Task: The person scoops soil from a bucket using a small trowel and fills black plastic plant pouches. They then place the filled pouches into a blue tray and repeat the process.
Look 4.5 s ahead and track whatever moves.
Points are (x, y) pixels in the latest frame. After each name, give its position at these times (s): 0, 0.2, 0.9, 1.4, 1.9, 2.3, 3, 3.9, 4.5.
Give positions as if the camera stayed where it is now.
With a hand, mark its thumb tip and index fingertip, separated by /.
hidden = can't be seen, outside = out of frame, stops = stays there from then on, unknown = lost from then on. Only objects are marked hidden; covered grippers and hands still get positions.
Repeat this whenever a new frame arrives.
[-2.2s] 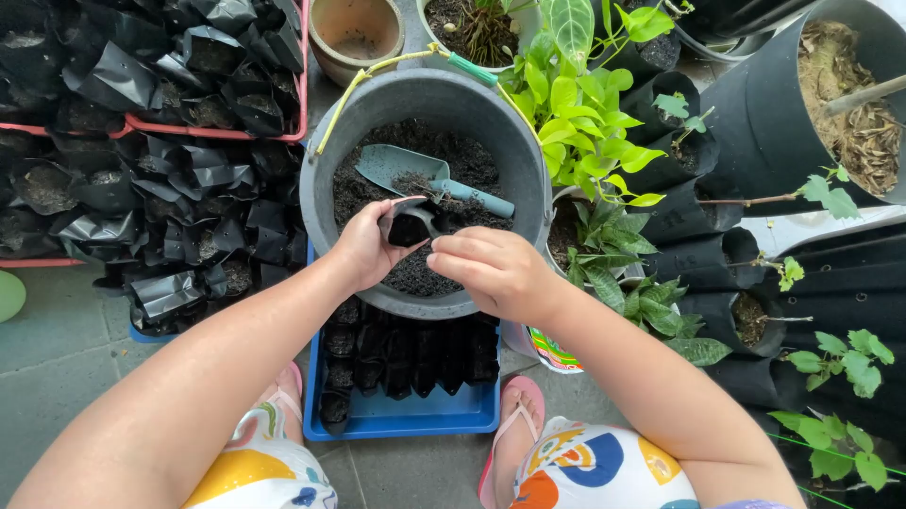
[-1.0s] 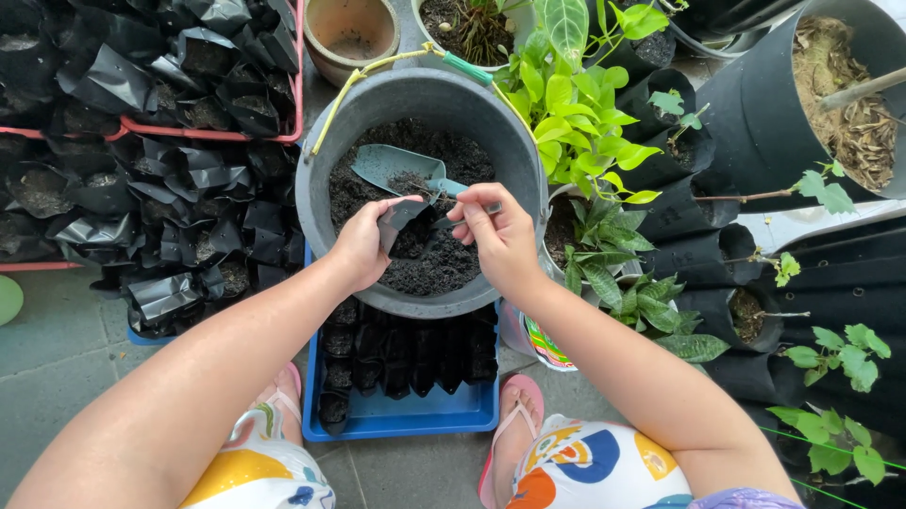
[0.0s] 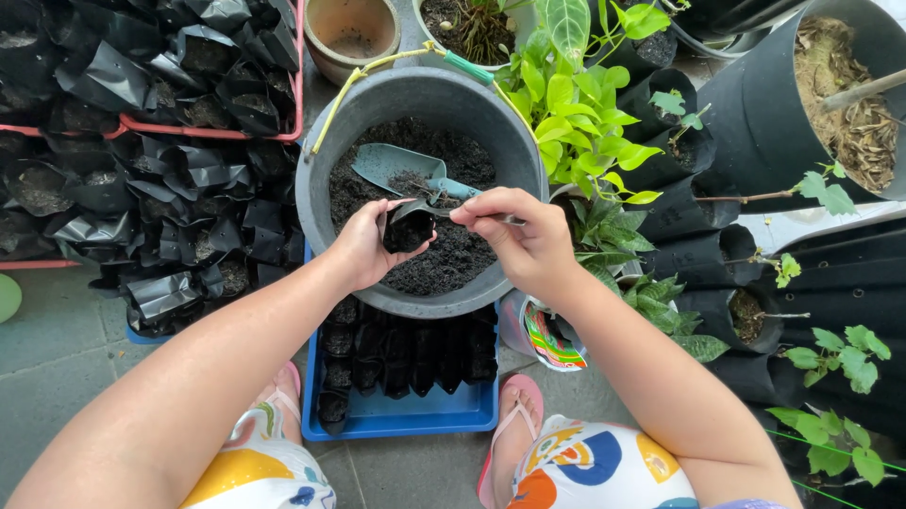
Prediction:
metal spoon: (446, 213) (437, 227) (443, 221) (433, 235) (428, 234) (432, 232) (439, 224) (447, 220) (452, 221)
right hand: (475, 217)/(465, 210) (464, 224)/(451, 217) (474, 223)/(464, 220) (455, 236)/(442, 244) (454, 251)/(427, 255) (462, 247)/(436, 254) (452, 227)/(442, 226) (488, 201)/(470, 192) (481, 221)/(464, 218)

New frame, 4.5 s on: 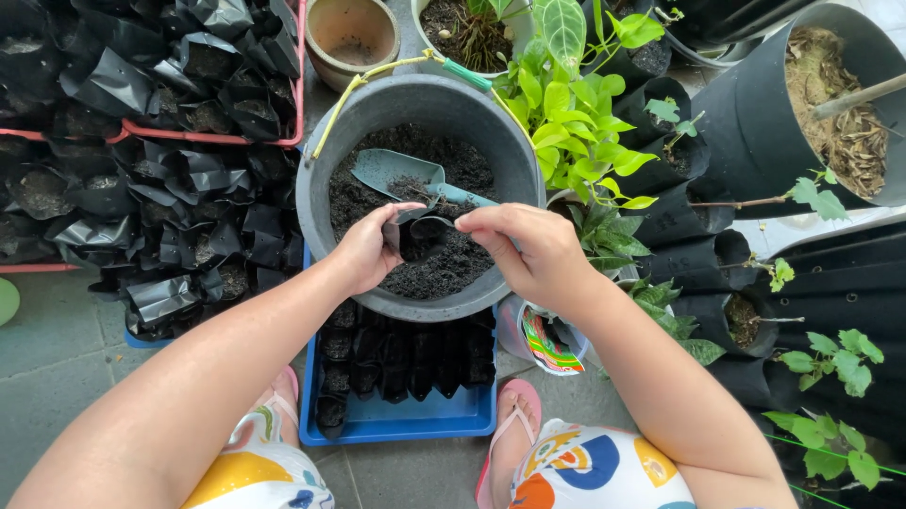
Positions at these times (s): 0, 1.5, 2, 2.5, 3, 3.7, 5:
small black plastic plant pouch: (413, 235) (409, 227) (410, 231) (400, 216) (409, 224) (452, 247) (479, 338)
metal spoon: (450, 223) (431, 226) (433, 220) (488, 234) (476, 263) hidden hidden
left hand: (386, 203)/(417, 202) (386, 200)/(416, 197) (389, 199)/(418, 206) (362, 184)/(395, 189) (382, 195)/(408, 188) (405, 220)/(415, 213) (429, 295)/(432, 299)
right hand: (479, 224)/(462, 221) (458, 235)/(443, 220) (458, 233)/(440, 228) (505, 238)/(492, 234) (474, 270)/(468, 267) (462, 248)/(459, 254) (487, 323)/(492, 327)

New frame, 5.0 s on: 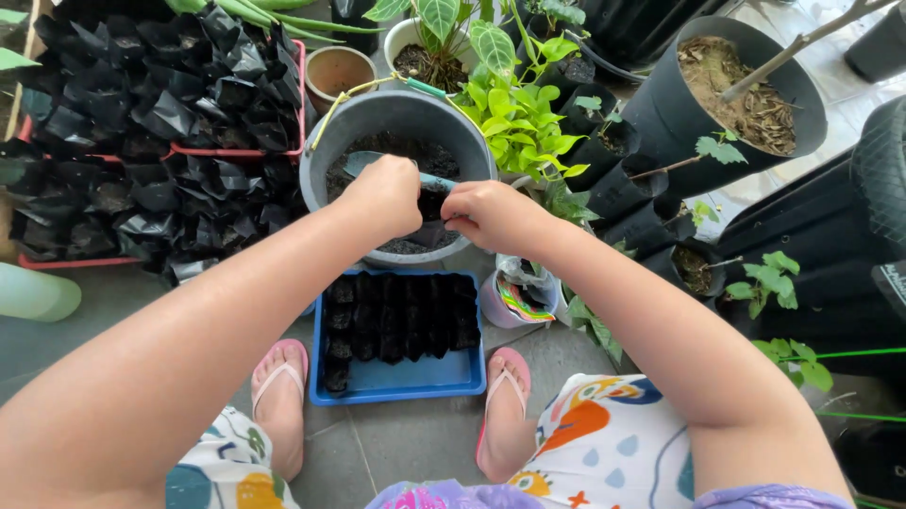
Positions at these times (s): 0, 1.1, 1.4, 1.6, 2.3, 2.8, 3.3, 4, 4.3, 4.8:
small black plastic plant pouch: (430, 206) (381, 336) (375, 340) (374, 336) (368, 346) stops
left hand: (402, 202)/(406, 209) (369, 346)/(375, 336) (357, 343)/(362, 334) (357, 343)/(363, 333) (373, 279)/(369, 275) (394, 307)/(403, 302) (399, 306)/(405, 302) (410, 308)/(416, 306) (411, 308)/(416, 305) (426, 290)/(433, 289)
right hand: (448, 222)/(451, 225) (396, 342)/(400, 347) (388, 341)/(388, 344) (390, 353)/(384, 343) (418, 313)/(417, 312) (539, 279)/(535, 264) (537, 268)/(531, 262) (534, 275)/(522, 263) (536, 275)/(533, 261) (537, 245)/(525, 242)

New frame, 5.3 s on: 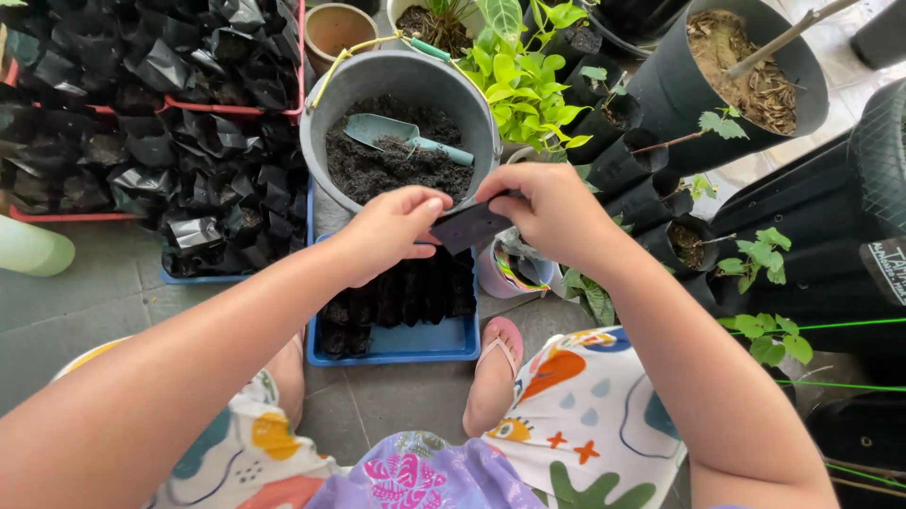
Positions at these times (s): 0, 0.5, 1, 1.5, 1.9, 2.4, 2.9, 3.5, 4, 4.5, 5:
small black plastic plant pouch: (469, 226) (474, 203) (461, 224) (440, 216) (442, 212) (451, 204) (450, 201) (442, 224) (446, 245) (448, 262) (442, 252)
left hand: (436, 204)/(449, 202) (439, 186)/(449, 171) (433, 219)/(434, 188) (422, 195)/(417, 175) (430, 191)/(428, 179) (438, 217)/(438, 187) (427, 206)/(435, 190) (424, 207)/(429, 211) (431, 238)/(425, 241) (432, 289)/(432, 282) (421, 259)/(410, 261)
right hand: (497, 206)/(481, 204) (503, 178)/(489, 175) (448, 239)/(447, 194) (426, 256)/(436, 192) (432, 251)/(448, 196) (440, 237)/(452, 186) (444, 233)/(448, 171) (455, 216)/(443, 193) (466, 227)/(470, 225) (457, 246)/(466, 246) (452, 266)/(463, 254)

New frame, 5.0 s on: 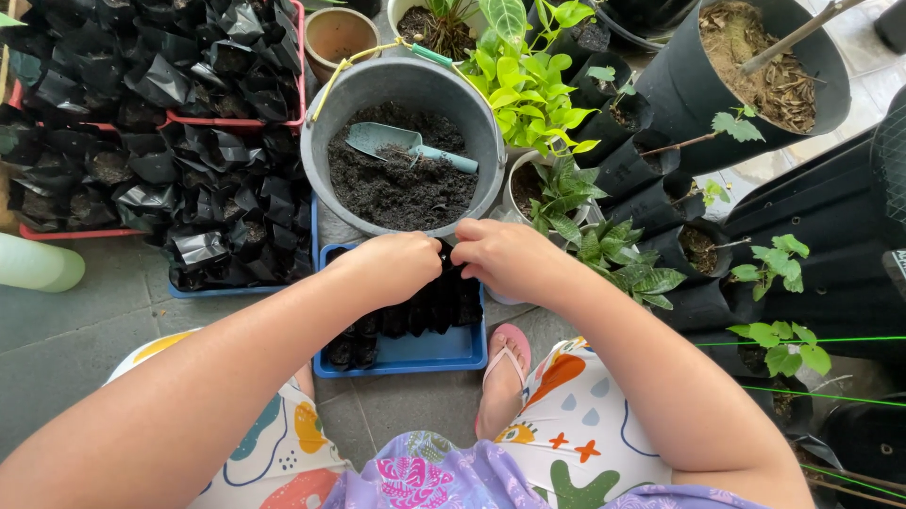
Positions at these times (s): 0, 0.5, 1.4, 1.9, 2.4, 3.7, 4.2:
small black plastic plant pouch: (449, 263) (447, 263) (441, 279) (438, 283) (437, 304) (454, 286) (414, 213)
left hand: (428, 269)/(416, 271) (415, 260)/(414, 273) (403, 298)/(413, 297) (404, 302)/(410, 294) (386, 318)/(402, 305) (435, 263)/(447, 242) (402, 174)/(433, 194)
right hand: (460, 278)/(471, 266) (463, 286)/(462, 273) (463, 288)/(462, 292) (466, 292)/(459, 289) (454, 326)/(468, 321) (470, 318)/(495, 306) (424, 230)/(433, 247)

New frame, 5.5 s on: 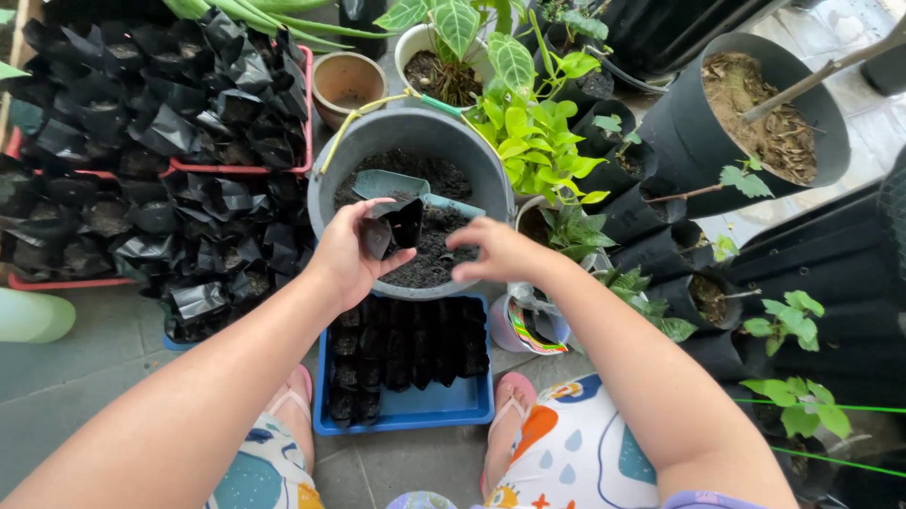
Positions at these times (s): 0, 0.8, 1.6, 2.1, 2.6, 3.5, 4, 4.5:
metal spoon: (446, 259) (442, 249) (478, 252) (489, 244) (482, 211) (437, 235) (458, 225) hidden
left hand: (365, 197)/(395, 196) (348, 200)/(377, 195) (351, 202)/(379, 196) (356, 213)/(383, 210) (354, 210)/(378, 207) (366, 195)/(406, 190) (370, 212)/(402, 220) (360, 195)/(373, 211)
right hand: (455, 277)/(451, 248) (442, 243)/(443, 244) (513, 229)/(495, 238) (533, 220)/(512, 229) (544, 172)/(514, 191) (455, 249)/(441, 250) (475, 222)/(462, 228) (484, 219)/(489, 221)

